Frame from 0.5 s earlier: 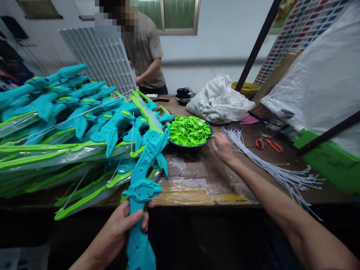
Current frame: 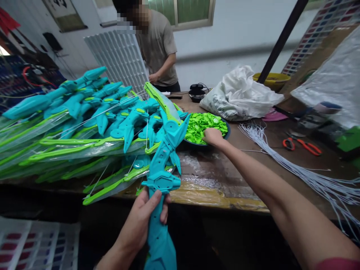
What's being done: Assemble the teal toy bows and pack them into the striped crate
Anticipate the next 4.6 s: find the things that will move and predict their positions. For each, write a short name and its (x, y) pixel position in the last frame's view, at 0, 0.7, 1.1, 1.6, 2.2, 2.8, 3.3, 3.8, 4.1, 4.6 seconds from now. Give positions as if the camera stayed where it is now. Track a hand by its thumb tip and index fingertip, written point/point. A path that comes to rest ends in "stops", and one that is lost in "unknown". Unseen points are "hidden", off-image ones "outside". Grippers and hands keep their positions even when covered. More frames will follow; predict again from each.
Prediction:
teal and green toy bow: (160, 183) (160, 187) (162, 189) (157, 194) (152, 201) (153, 210) outside outside outside outside
small green plastic cap: hidden hidden (180, 185) (157, 205) (153, 209) (160, 213) (147, 245) outside outside outside
left hand: (162, 189)/(164, 193) (165, 190)/(163, 193) (164, 192)/(164, 196) (161, 200)/(162, 199) (155, 209)/(161, 210) (158, 215)/(163, 212) outside outside outside outside
right hand: (201, 136)/(204, 136) (199, 145)/(197, 146) (182, 185)/(184, 183) (166, 201)/(158, 202) (161, 213)/(150, 208) (161, 217)/(159, 203) unknown

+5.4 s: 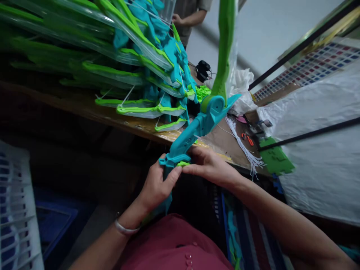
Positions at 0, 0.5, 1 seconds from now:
teal and green toy bow: (173, 160) (199, 156) (207, 158)
small green plastic cap: (183, 164) (206, 158) (215, 160)
left hand: (181, 166)/(177, 170) (206, 165)/(201, 170) (215, 160)/(208, 167)
right hand: (180, 170)/(177, 158) (210, 166)/(206, 155) (219, 165)/(218, 159)

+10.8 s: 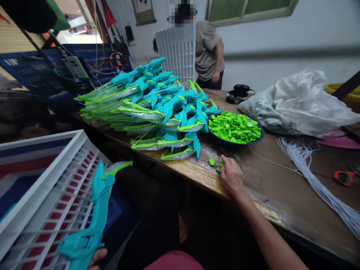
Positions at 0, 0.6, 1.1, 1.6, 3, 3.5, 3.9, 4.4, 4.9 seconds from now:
teal and green toy bow: hidden (175, 202) (219, 200) (216, 207) (214, 202) (211, 201) (201, 202) stops
small green plastic cap: hidden (249, 183) (230, 212) (220, 212) (220, 209) (212, 208) (201, 209) (202, 204) (200, 205)
right hand: (223, 165)/(220, 156) (246, 185)/(251, 179) (228, 220)/(234, 213) (220, 224)/(222, 215) (221, 220)/(223, 213) (214, 216)/(227, 208) (199, 213)/(208, 197) (201, 209)/(212, 200) (200, 208)/(210, 202)

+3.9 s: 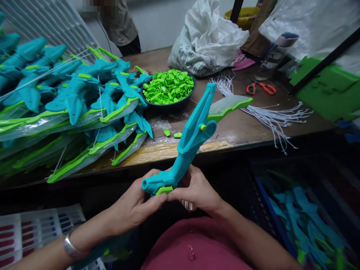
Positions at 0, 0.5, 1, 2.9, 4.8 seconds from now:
teal and green toy bow: (161, 183) (165, 177) (165, 178) hidden hidden
small green plastic cap: (164, 190) (166, 183) (166, 184) hidden hidden
white bow string: hidden hidden hidden (199, 168) (242, 201)
left hand: (168, 192)/(167, 190) (168, 185)/(168, 187) (168, 183)/(170, 192) unknown
right hand: (162, 197)/(168, 171) (165, 189)/(174, 171) (166, 187)/(174, 173) (217, 169)/(214, 171) (264, 162)/(260, 168)

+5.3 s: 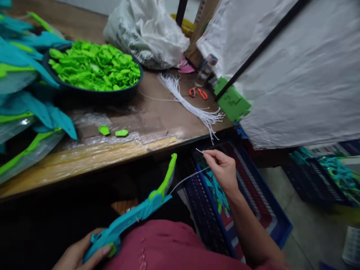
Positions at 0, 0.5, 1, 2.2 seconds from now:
teal and green toy bow: hidden (100, 257) (100, 256) (113, 235)
small green plastic cap: hidden (106, 267) (106, 265) (113, 243)
white bow string: (190, 176) (174, 185) (174, 184) hidden
right hand: (204, 155)/(201, 154) (177, 158)/(176, 162) (175, 157)/(174, 161) unknown

